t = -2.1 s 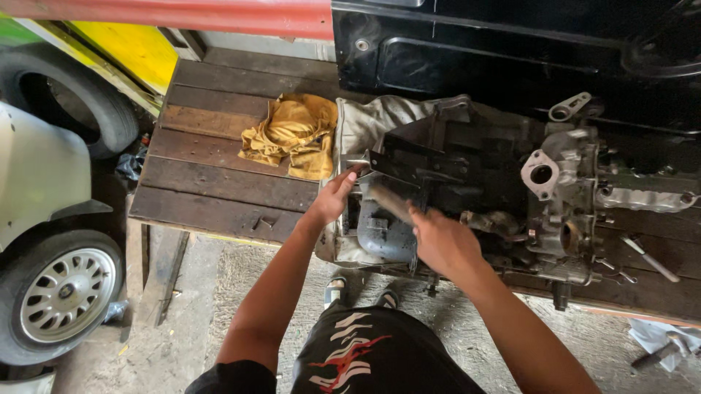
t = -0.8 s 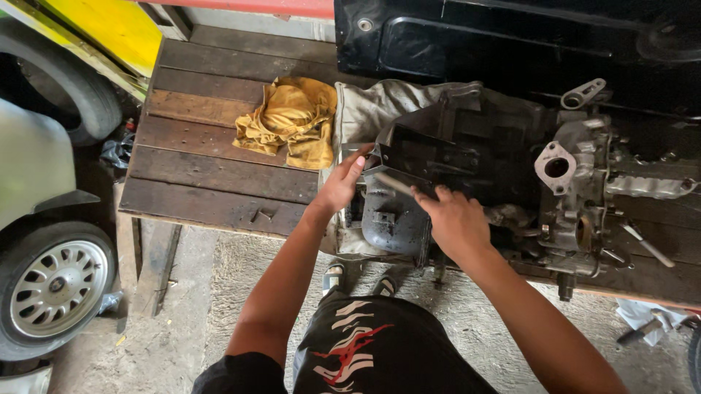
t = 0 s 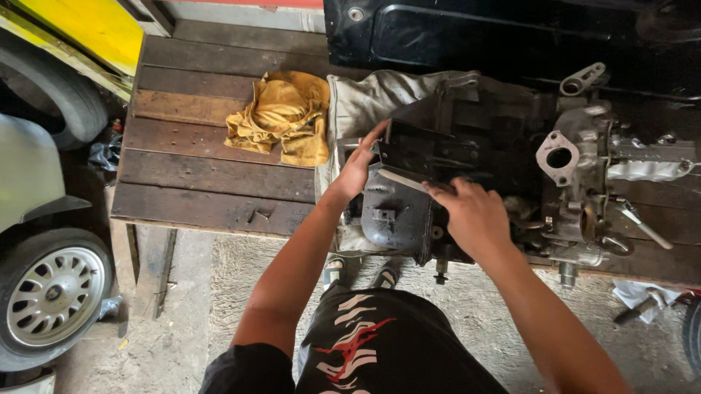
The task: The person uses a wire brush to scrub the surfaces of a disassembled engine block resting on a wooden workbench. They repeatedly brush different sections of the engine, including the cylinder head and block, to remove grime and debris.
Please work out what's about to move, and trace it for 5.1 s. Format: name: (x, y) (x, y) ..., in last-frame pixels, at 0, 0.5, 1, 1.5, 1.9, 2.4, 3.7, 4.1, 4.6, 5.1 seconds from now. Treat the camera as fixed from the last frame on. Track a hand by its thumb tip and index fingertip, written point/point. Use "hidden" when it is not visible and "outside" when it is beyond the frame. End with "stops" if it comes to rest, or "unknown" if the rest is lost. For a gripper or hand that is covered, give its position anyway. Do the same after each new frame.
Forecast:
wooden-handled wire brush: (416, 185) (406, 207) (402, 216) (414, 195) (406, 199) (393, 200) (411, 214) (404, 224) (402, 223) (523, 228)
left hand: (373, 148)/(387, 124) (366, 155)/(375, 140) (351, 164)/(354, 150) (360, 174)/(364, 165) (358, 175)/(362, 160) (356, 178)/(362, 159) (353, 181)/(358, 164) (356, 178)/(355, 164) (353, 179)/(353, 165) (349, 161)/(351, 152)
right hand: (458, 211)/(427, 187) (449, 221)/(420, 202) (430, 234)/(416, 212) (420, 227)/(425, 193) (417, 232)/(421, 201) (405, 242)/(408, 206) (413, 257)/(425, 222) (413, 263)/(423, 230) (407, 263)/(417, 230) (507, 266)/(515, 253)

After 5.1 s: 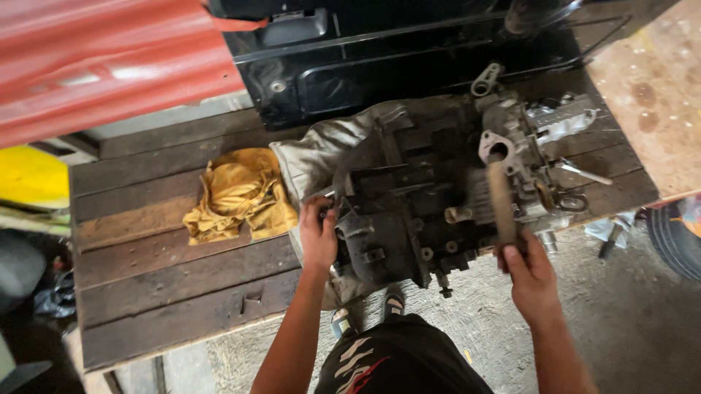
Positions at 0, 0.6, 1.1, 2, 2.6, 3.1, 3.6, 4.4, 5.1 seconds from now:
wooden-handled wire brush: (503, 210) (612, 181) (535, 160) (526, 162) (537, 158) (529, 157) (545, 155) (536, 144) (531, 125)
left hand: (330, 212)/(328, 204) (316, 215)/(307, 192) (451, 212)/(440, 187) (512, 176)/(479, 143) (507, 177)/(480, 143) (507, 176)/(481, 141) (504, 177)/(480, 143) stops
right hand: (505, 248)/(505, 234) (608, 213)/(620, 193) (563, 174)/(563, 154) (558, 168)/(551, 162) (570, 163)/(563, 157) (554, 159)/(537, 149) (584, 162)/(561, 148) (577, 148)/(568, 147) (554, 145)/(556, 126)

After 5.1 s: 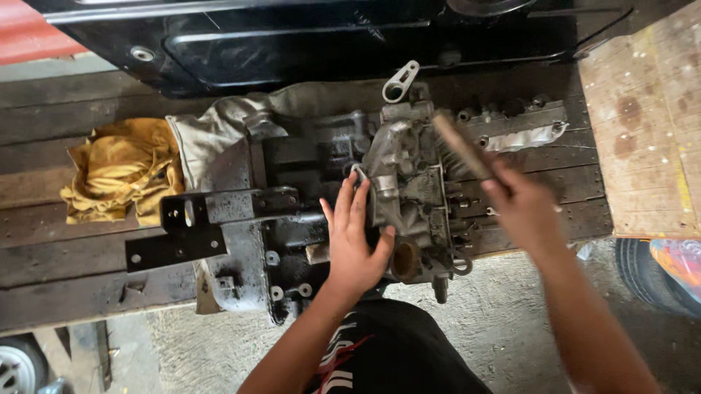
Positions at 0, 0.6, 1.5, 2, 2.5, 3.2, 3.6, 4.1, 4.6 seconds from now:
wooden-handled wire brush: (468, 151) (492, 126) (469, 200) (454, 213) (405, 128) (316, 136) (334, 134) (345, 127) (351, 110)
left hand: (391, 229)/(365, 180) (394, 232)/(364, 182) (379, 226)/(343, 185) (270, 268)/(257, 260) (159, 270)/(115, 258) (250, 216)/(229, 180) (290, 207)/(257, 175) (267, 208)/(241, 185) (267, 207)/(240, 184)
right hand: (487, 182)/(498, 157) (492, 165)/(504, 149) (488, 234)/(489, 203) (489, 236)/(487, 206) (435, 158)/(437, 129) (347, 137)/(322, 119) (363, 128)/(335, 117) (373, 130)/(357, 111) (385, 111)/(371, 95)

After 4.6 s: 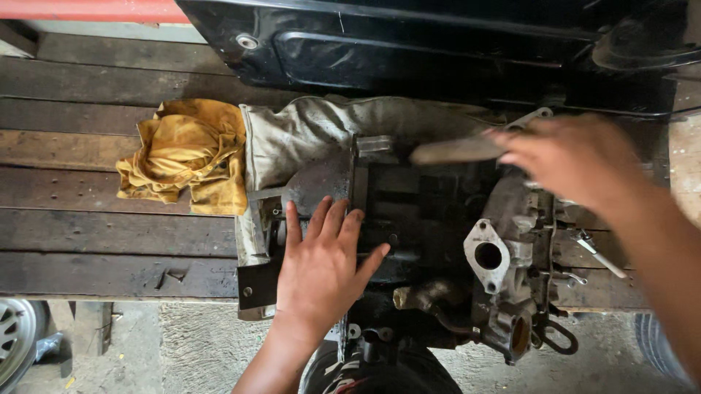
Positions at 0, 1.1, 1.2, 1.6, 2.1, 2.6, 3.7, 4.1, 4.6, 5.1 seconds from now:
wooden-handled wire brush: (469, 149) (517, 135) (482, 151) (487, 151) (474, 180) (491, 160) (490, 156) (465, 174) (471, 195) (488, 158)
left hand: (384, 248)/(351, 211) (390, 249)/(359, 207) (390, 250)/(361, 209) (392, 249)/(365, 209) stops
right hand: (511, 162)/(496, 139) (550, 149)/(539, 125) (521, 161)/(509, 140) (531, 167)/(512, 140) (516, 185)/(494, 165) (541, 176)/(525, 157) (538, 171)/(523, 152) (505, 178)/(491, 158) (502, 199)/(484, 180) (531, 177)/(527, 154)

